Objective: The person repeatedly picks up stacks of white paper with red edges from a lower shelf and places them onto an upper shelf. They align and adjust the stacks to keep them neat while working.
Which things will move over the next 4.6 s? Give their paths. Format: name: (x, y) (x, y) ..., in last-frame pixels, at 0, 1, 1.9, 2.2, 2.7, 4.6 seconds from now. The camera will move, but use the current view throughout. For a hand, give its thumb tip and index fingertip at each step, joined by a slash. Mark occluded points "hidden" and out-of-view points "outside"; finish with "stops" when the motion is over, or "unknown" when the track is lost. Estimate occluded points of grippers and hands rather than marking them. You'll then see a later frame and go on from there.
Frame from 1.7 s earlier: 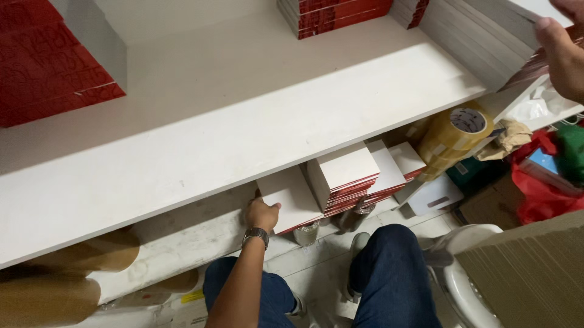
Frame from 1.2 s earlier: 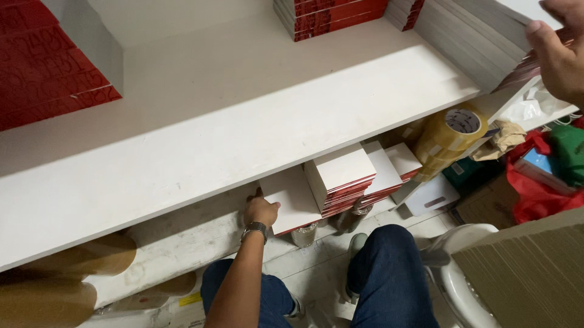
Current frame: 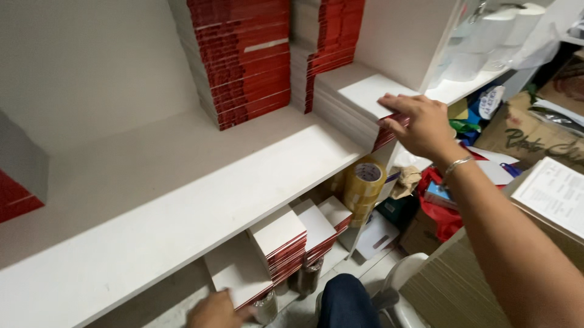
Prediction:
white paper pad with red edge: (363, 89) (318, 142) (205, 296) (235, 275) (236, 273) (231, 273)
left hand: (259, 318)/(240, 317) (309, 170)/(295, 143) (193, 309)/(175, 298) (223, 288)/(208, 281) (222, 287)/(208, 290) (289, 302)/(288, 299)
right hand: (382, 128)/(380, 106) (383, 115)/(386, 104) (362, 111)/(371, 93) (365, 112)/(372, 101) (370, 112)/(383, 111) (371, 120)/(369, 110)

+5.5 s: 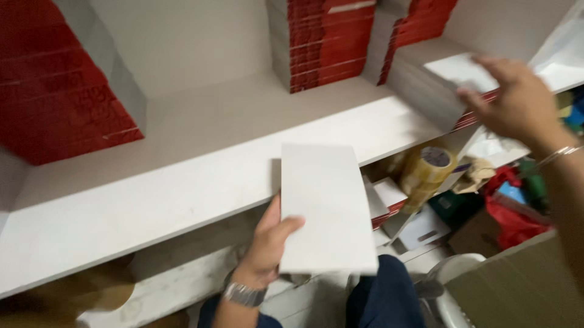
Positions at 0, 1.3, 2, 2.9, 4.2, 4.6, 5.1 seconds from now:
white paper pad with red edge: (324, 208) (285, 234) (284, 234) (282, 225) hidden hidden hidden
white paper pad with red edge: (449, 66) (449, 66) (449, 66) (384, 130) (284, 230) (289, 228) (292, 221)
left hand: (304, 226)/(302, 193) (273, 246)/(262, 242) (271, 244)/(259, 238) (382, 158)/(377, 144) (264, 252)/(260, 242) (272, 255)/(258, 240) (300, 270)/(297, 237)
right hand: (457, 99)/(471, 64) (463, 99)/(460, 82) (467, 102)/(466, 92) (391, 191)/(387, 176) (461, 105)/(483, 89) stops

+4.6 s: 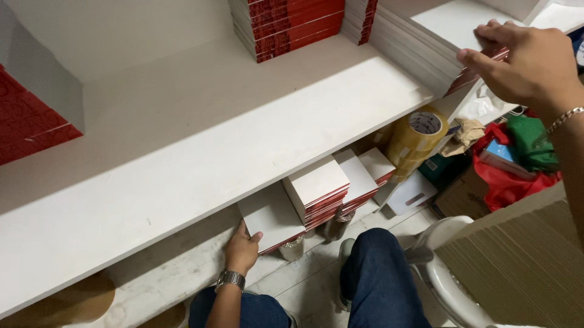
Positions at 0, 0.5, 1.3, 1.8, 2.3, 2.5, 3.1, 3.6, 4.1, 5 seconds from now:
white paper pad with red edge: (271, 216) (268, 216) (257, 224) (257, 224) (257, 224) (257, 224) (257, 224) (257, 224) hidden hidden
white paper pad with red edge: (452, 20) (452, 20) (452, 20) (434, 8) (374, 77) (382, 99) (303, 283) (246, 226) (265, 221) (267, 221)
left hand: (260, 238)/(244, 224) (291, 251)/(284, 218) (288, 246)/(281, 218) (316, 257)/(320, 248) (353, 78)/(367, 92) (351, 110)/(331, 91) (268, 278)/(286, 236) (229, 234)/(227, 240) (248, 232)/(248, 230) (250, 234)/(248, 231)
right hand: (460, 56)/(482, 36) (459, 56)/(481, 36) (459, 55)/(476, 31) (473, 45)/(470, 38) (408, 103)/(409, 97) (429, 95)/(432, 84) (457, 63)/(476, 36) (460, 60)/(476, 44) (463, 61)/(489, 69) (457, 67)/(487, 73)

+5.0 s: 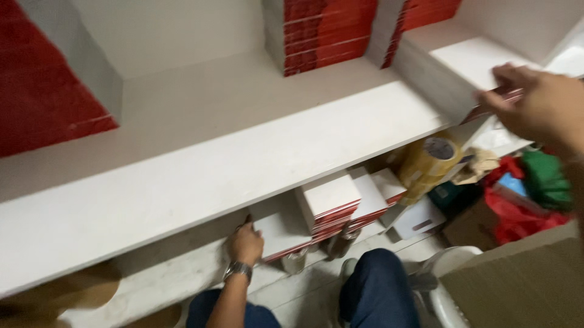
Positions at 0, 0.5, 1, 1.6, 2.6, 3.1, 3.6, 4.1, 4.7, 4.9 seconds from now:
white paper pad with red edge: (461, 55) (461, 55) (450, 72) (410, 104) (247, 246) (276, 225) (278, 225) (280, 225) (279, 236) (279, 236)
white paper pad with red edge: hidden hidden outside outside (456, 51) (456, 54) (454, 55) (454, 55) (482, 52) (456, 73)
left hand: (259, 237)/(258, 235) (301, 269)/(304, 263) (435, 124)/(428, 124) (393, 124)/(382, 111) (232, 268)/(228, 237) (264, 239)/(256, 229) (267, 240)/(256, 237) (269, 242)/(252, 231) (344, 256)/(347, 255) (361, 143)/(379, 150)
right hand: (476, 97)/(504, 105) (468, 104)/(487, 82) (467, 118)/(479, 107) (483, 114)/(505, 73) (496, 63)/(511, 35) (502, 72)/(498, 66) (498, 72)/(496, 63) (502, 77)/(497, 65) (474, 97)/(474, 86) (453, 116)/(451, 103)

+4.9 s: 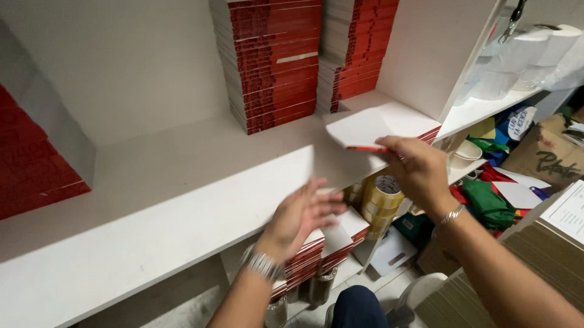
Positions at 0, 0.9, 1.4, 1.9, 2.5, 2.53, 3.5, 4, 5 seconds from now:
white paper pad with red edge: (363, 129) outside (227, 285) (249, 274) (254, 264) (254, 264) hidden hidden hidden
white paper pad with red edge: (409, 118) (409, 118) (366, 119) (374, 120) (373, 121) (372, 120) (278, 251) (227, 326) (243, 279)
left hand: (312, 185)/(330, 190) outside/(257, 315) (216, 296)/(213, 291) (239, 282)/(226, 273) (259, 280)/(252, 292) (265, 281)/(261, 298) (278, 258)/(272, 222) outside/(217, 304) (244, 286)/(226, 303)
right hand: (383, 157)/(378, 148) (392, 154)/(408, 129) (401, 126)/(403, 114) (416, 127)/(412, 115) (418, 135)/(415, 126) (415, 136)/(414, 126) (387, 166)/(389, 151) (398, 150)/(426, 152) (398, 152)/(426, 153)

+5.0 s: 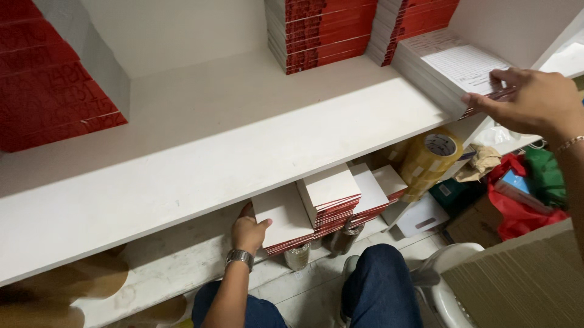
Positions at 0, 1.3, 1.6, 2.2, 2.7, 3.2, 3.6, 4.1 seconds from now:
printed form pad with red edge: (456, 60) (442, 55) (447, 58) (360, 137) (294, 252) (262, 227) (281, 215) (282, 215)
left hand: (273, 225)/(257, 237) (286, 254)/(261, 227) (344, 259)/(356, 245) (338, 158)/(307, 130) (258, 269)/(272, 236) (241, 236)/(245, 225) (262, 228)/(257, 237) (269, 227)/(263, 235)
right hand: (465, 100)/(501, 104) (468, 88)/(469, 77) (467, 89)/(473, 81) (399, 175)/(404, 167) (460, 104)/(486, 87) (457, 109)/(487, 86) stops

